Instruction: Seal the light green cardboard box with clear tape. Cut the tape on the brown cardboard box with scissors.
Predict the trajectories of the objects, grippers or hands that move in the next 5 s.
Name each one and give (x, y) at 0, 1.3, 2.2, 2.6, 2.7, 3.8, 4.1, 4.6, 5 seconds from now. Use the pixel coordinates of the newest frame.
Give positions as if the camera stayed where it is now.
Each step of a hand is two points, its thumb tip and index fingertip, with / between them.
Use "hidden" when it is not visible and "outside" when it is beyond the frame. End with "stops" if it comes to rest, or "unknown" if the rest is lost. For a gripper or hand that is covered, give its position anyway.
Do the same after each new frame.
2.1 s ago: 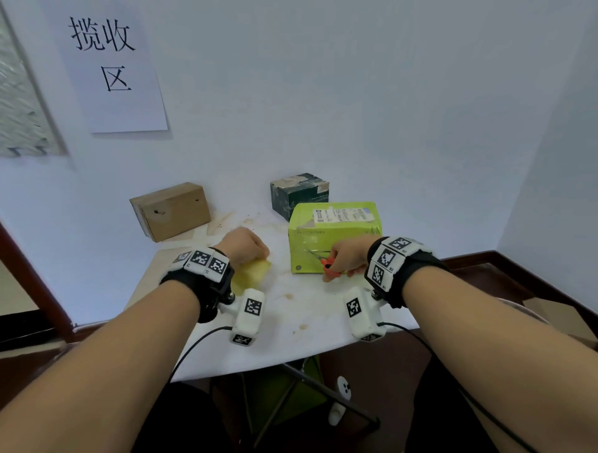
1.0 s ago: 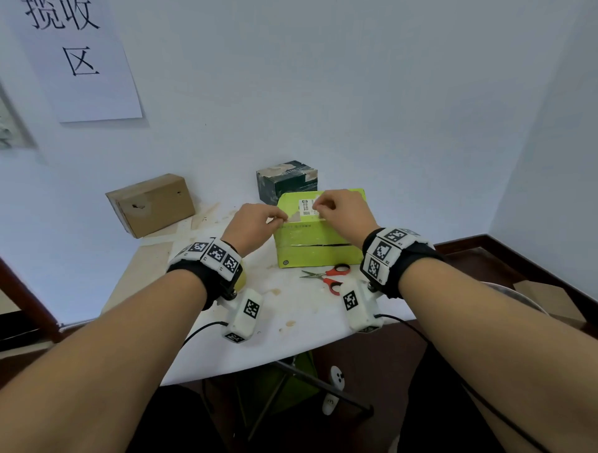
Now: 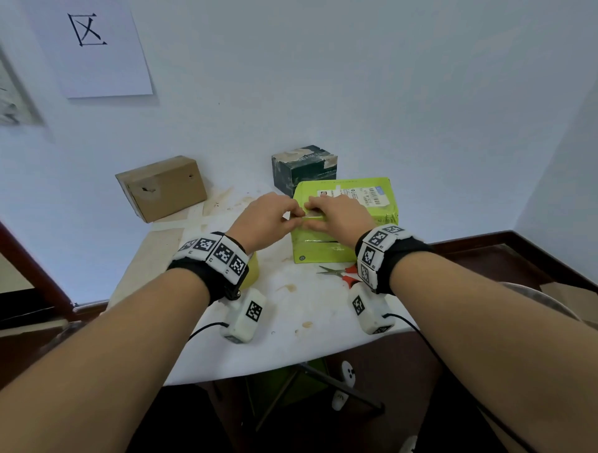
light green cardboard box: (343, 219) (346, 217) (351, 177) (297, 128) (285, 124) (306, 129) stops
left hand: (302, 219)/(300, 215) (304, 220)/(302, 220) (298, 177)/(306, 165) (246, 133)/(254, 137) (238, 135)/(246, 142) (278, 156)/(278, 148) (269, 151)/(272, 142) (176, 175)/(181, 165) (146, 191)/(146, 181)
right hand: (300, 223)/(311, 211) (323, 210)/(318, 198) (393, 191)/(384, 189) (381, 124)/(371, 140) (375, 122)/(363, 136) (327, 148)/(339, 131) (326, 143)/(331, 129) (268, 162)/(255, 163) (238, 175)/(225, 179)

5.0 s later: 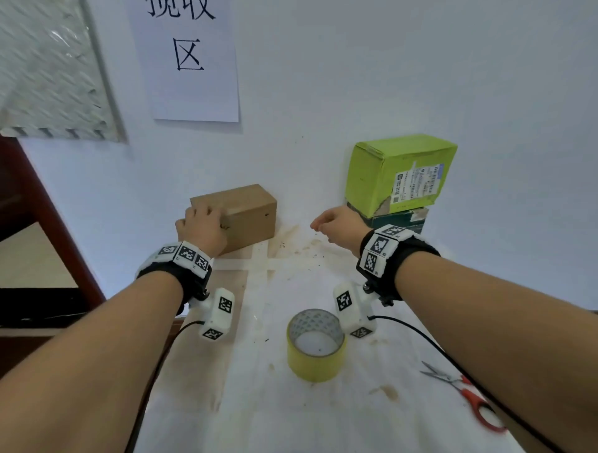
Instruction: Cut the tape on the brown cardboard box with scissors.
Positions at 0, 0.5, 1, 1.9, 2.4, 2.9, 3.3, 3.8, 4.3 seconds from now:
red-handled scissors: (464, 390) (464, 390) (464, 390) (463, 385) (492, 375) (520, 293) (509, 298) (532, 300) (503, 285)
brown cardboard box: (235, 218) (246, 217) (268, 200) (430, 283) (440, 317) (448, 331) (447, 331) (440, 317) (435, 324)
left hand: (218, 228)/(219, 216) (237, 234)/(235, 221) (253, 186)/(234, 186) (420, 280)/(407, 299) (429, 314)/(421, 332) (444, 330)/(432, 339) (406, 329)/(436, 292) (461, 323)/(437, 307) (485, 328)/(447, 321)
right hand: (326, 225)/(310, 229) (304, 228)/(290, 231) (314, 204)/(313, 208) (482, 405)/(466, 376) (509, 386)/(522, 394) (526, 323)/(519, 307) (518, 319)/(519, 306) (544, 318)/(550, 310) (507, 298)/(515, 291)

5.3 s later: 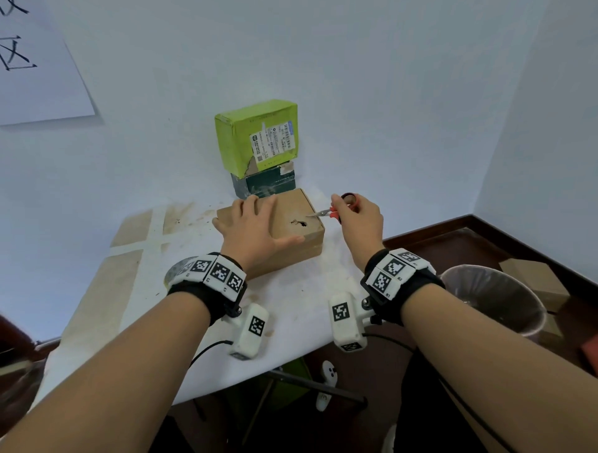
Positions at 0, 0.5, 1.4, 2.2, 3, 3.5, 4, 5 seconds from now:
red-handled scissors: (333, 211) (328, 217) (327, 223) (324, 223) (340, 201) (328, 178) (303, 177) (321, 210)
brown cardboard box: (276, 230) (276, 232) (275, 230) (275, 230) (267, 211) (296, 218) (285, 223) (301, 239)
left hand: (304, 235)/(274, 198) (304, 237)/(275, 198) (304, 236)/(275, 196) (304, 237)/(275, 196) (290, 212)/(249, 170) (278, 195)/(251, 157) (283, 192)/(273, 158) (273, 229)/(271, 222)
right hand: (337, 194)/(337, 209) (323, 200)/(327, 215) (334, 203)/(327, 216) (332, 203)/(324, 217) (349, 185)/(337, 193) (335, 166)/(323, 160) (313, 167)/(298, 165) (326, 190)/(322, 200)

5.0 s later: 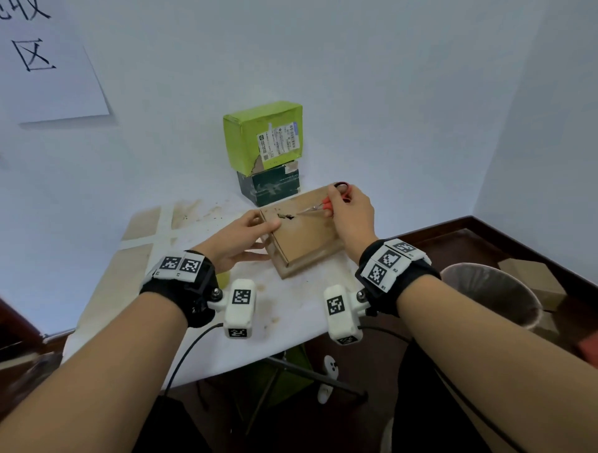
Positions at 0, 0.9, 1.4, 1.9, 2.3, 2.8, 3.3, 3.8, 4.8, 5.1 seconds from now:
red-handled scissors: (326, 204) (314, 214) (315, 216) (314, 215) (317, 217) (336, 195) (305, 195) stops
left hand: (281, 221)/(278, 216) (287, 231)/(277, 209) (287, 231)/(277, 209) (287, 231)/(277, 210) (288, 232)/(278, 209) (286, 231)/(276, 209) (285, 231)/(275, 208) (289, 223)/(290, 214) (293, 214)/(285, 218) (292, 215)/(285, 220)
right hand: (331, 185)/(327, 194) (317, 200)/(316, 206) (322, 202)/(318, 207) (321, 201)/(317, 206) (324, 203)/(321, 210) (342, 183)/(338, 188) (300, 186)/(302, 185) (305, 188)/(308, 185) stops

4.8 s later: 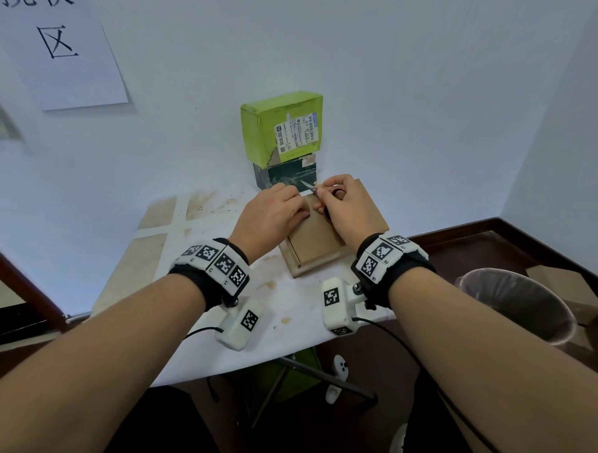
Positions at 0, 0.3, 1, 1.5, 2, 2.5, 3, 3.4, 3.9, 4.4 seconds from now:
red-handled scissors: (323, 191) (323, 191) (321, 191) (320, 192) (322, 191) (358, 203) (343, 216) (331, 213) (324, 217) (326, 217)
left hand: (308, 211)/(300, 215) (307, 212)/(299, 217) (283, 199)/(286, 196) (296, 223)/(304, 215) (301, 225)/(296, 193) (302, 228)/(298, 197) stops
right hand: (320, 187)/(324, 184) (321, 186)/(325, 183) (322, 186)/(324, 183) (321, 186)/(322, 184) (322, 187)/(323, 184) (352, 202)/(361, 197) (339, 210)/(348, 202) (323, 208)/(334, 204) stops

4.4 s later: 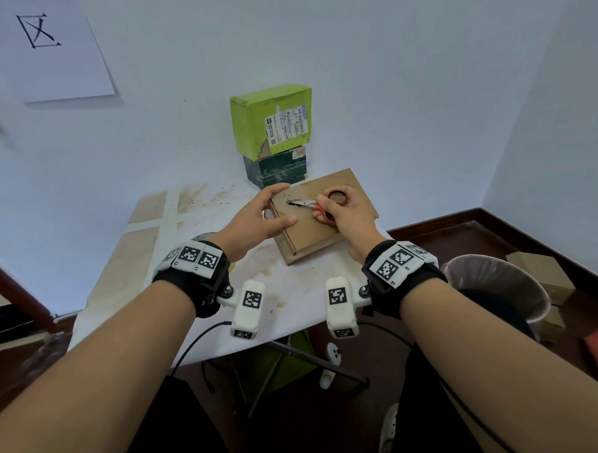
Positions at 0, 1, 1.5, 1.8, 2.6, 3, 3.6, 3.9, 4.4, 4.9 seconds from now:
red-handled scissors: (319, 205) (320, 166) (327, 172) (328, 173) (329, 174) (330, 173) (363, 171) (350, 227) (347, 241) (347, 241)
roll of yellowish clear tape: (206, 238) (206, 238) (206, 238) (206, 238) (206, 238) (206, 238) (206, 238) (205, 255) (186, 196) (174, 88)
brown cardboard box: (320, 216) (314, 219) (319, 220) (319, 221) (318, 221) (318, 220) (300, 223) stops
left hand: (296, 216)/(290, 185) (294, 217)/(292, 181) (291, 216)/(304, 199) (292, 217)/(305, 202) (281, 209)/(295, 195) (284, 207)/(293, 178) (284, 221)/(265, 214) (238, 222)/(220, 221) (220, 211)/(208, 214) (250, 168)/(253, 161)
right hand: (318, 196)/(326, 192) (333, 189)/(310, 177) (330, 191)/(312, 176) (330, 191)/(312, 176) (332, 192)/(313, 177) (332, 192)/(313, 176) (361, 184)/(353, 175) (340, 239)/(342, 240) (338, 176)/(326, 167) (262, 124)/(260, 119)

